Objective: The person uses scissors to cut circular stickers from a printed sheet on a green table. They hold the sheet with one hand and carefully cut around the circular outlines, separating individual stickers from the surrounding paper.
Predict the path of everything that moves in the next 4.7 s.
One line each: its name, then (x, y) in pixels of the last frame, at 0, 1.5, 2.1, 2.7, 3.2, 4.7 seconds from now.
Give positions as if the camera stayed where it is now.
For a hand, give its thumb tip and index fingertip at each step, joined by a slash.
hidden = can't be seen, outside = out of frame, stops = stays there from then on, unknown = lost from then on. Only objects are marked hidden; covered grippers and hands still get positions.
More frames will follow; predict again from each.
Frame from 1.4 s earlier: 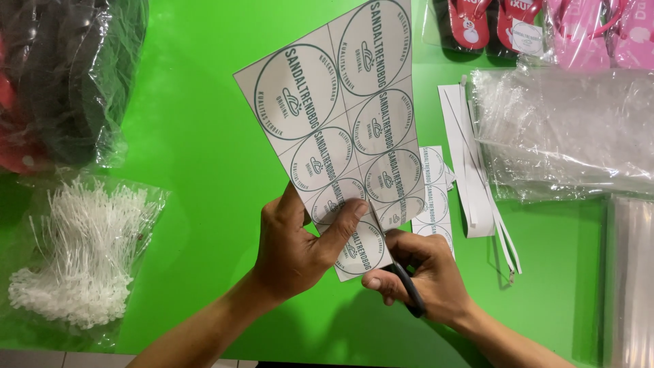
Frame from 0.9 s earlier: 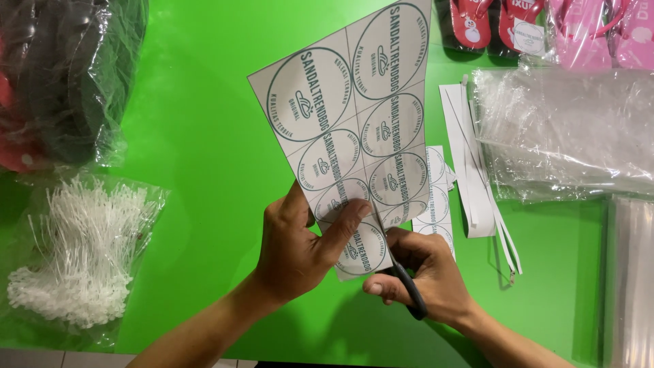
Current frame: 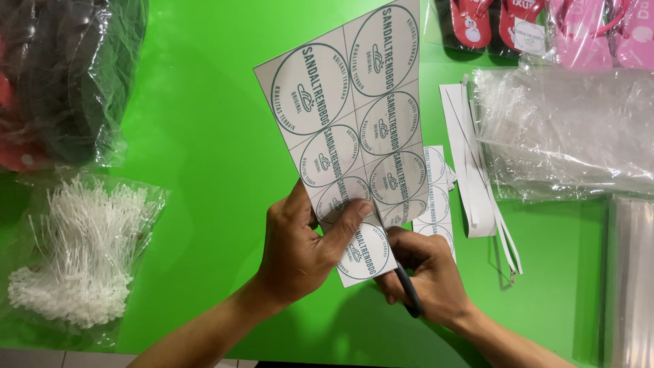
printed sticker sheet: (355, 138) (362, 142) (366, 151) (367, 150) (366, 150) (382, 167)
left hand: (366, 207)/(348, 173) (373, 213)/(359, 183) (354, 199)/(343, 203) (358, 201)/(330, 233) (358, 202)/(330, 232) (371, 213)/(371, 209)
right hand: (379, 269)/(380, 272) (376, 270)/(378, 269) (371, 273)/(374, 265) (370, 267)/(380, 267) (369, 264)/(379, 268) (371, 261)/(375, 249)

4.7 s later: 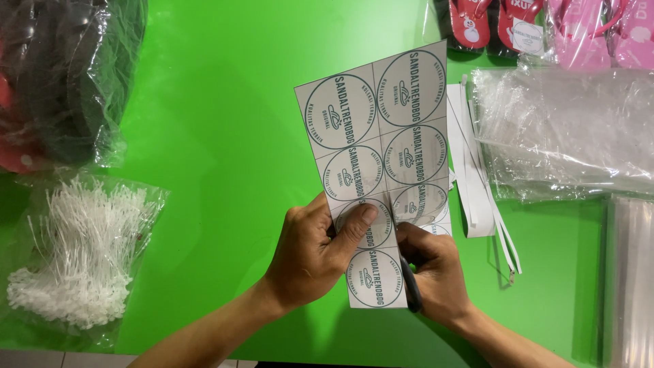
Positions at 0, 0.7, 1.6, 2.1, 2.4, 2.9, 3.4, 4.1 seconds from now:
printed sticker sheet: (380, 167) (377, 166) (368, 182) (369, 182) (369, 182) (375, 192) (375, 192) (382, 195)
left hand: (370, 213)/(369, 208) (372, 216)/(363, 222) (360, 205)/(354, 216) (359, 205)/(350, 220) (360, 205)/(347, 222) (366, 211)/(357, 218) (366, 210)/(354, 223) (372, 217)/(365, 222)
right hand: (370, 261)/(374, 248) (374, 258)/(375, 257) (370, 261)/(376, 264) (367, 267)/(370, 261) (369, 264)/(372, 262) (371, 257)/(376, 261) (371, 261)/(378, 265) (373, 256)/(378, 258)

